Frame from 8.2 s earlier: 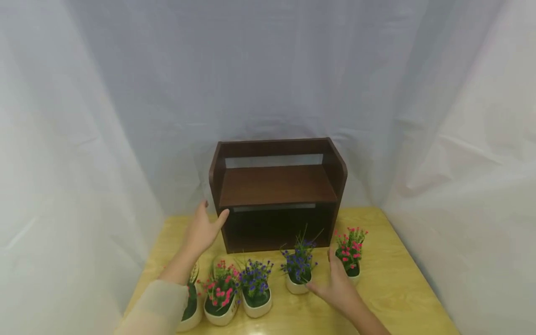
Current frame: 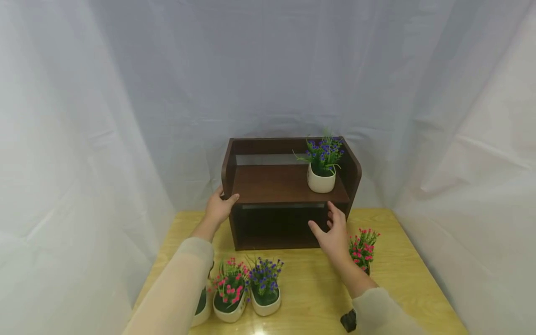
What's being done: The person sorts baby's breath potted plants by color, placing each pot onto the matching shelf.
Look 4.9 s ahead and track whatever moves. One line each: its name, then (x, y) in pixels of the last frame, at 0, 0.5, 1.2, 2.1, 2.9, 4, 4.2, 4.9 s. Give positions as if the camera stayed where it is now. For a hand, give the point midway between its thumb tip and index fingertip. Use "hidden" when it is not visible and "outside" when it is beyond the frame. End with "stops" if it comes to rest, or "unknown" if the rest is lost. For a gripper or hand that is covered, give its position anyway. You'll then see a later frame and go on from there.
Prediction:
purple flowers in white pot: (265, 289) (265, 289) (265, 289) (266, 289) (265, 289) (266, 279) (266, 271) (272, 239)

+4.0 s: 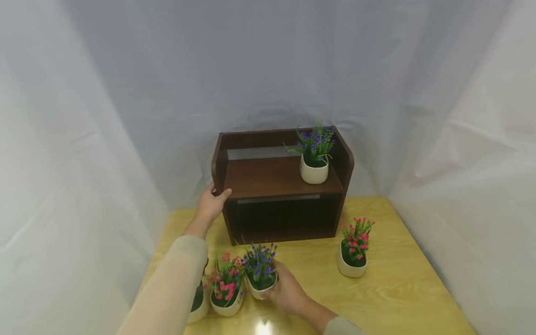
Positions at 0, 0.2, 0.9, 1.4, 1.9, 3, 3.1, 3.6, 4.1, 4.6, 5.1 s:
purple flowers in white pot: (261, 274) (262, 266) (266, 233) (265, 201) (263, 186) (260, 168) stops
right hand: (259, 273) (260, 265) (266, 237) (265, 204) (262, 190) (259, 172) (259, 172) (259, 171) (259, 172) (263, 172) (262, 184)

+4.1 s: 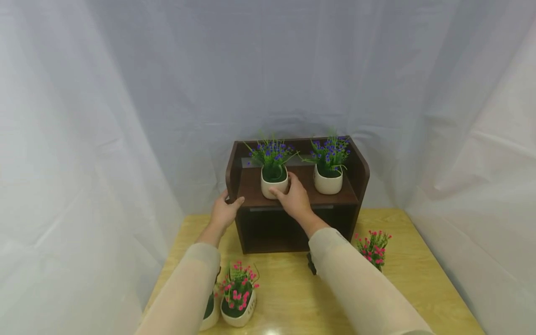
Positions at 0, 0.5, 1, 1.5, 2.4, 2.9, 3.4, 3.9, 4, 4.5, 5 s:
pink flowers in white pot: (373, 251) (373, 251) (373, 251) (373, 251) (373, 251) (373, 251) (373, 251) (365, 267) (366, 266) (363, 261) (364, 259)
right hand: (272, 179) (276, 180) (275, 191) (280, 228) (321, 292) (348, 298) (368, 280) (364, 268) stops

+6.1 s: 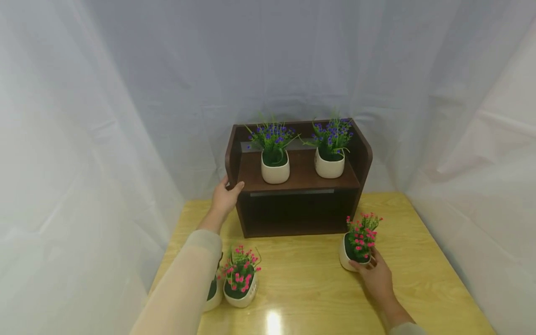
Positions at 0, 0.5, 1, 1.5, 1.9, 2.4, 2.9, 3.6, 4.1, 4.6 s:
pink flowers in white pot: (358, 245) (336, 229) (330, 224) (328, 220) (327, 217) stops
left hand: (232, 176) (232, 176) (232, 176) (233, 177) (233, 176) (232, 176) (232, 177) (232, 177) (232, 182) (232, 200)
right hand: (351, 249) (330, 234) (322, 227) (322, 223) (323, 220) (321, 216) (320, 213) (321, 212) (331, 202) (343, 194)

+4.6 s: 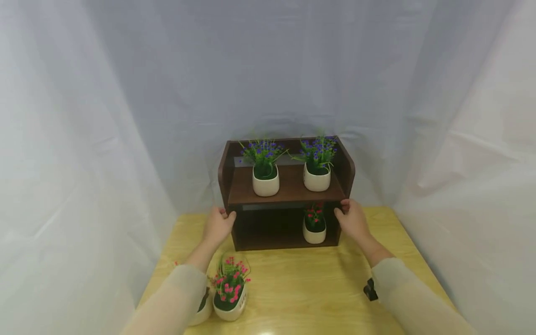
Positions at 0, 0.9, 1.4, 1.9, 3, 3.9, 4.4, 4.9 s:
pink flowers in white pot: (229, 290) (229, 290) (229, 290) (229, 290) (232, 289) (251, 284) (270, 269) (277, 253)
left hand: (224, 210) (193, 271) unknown
right hand: (330, 204) (331, 186) (331, 185) (332, 180) stops

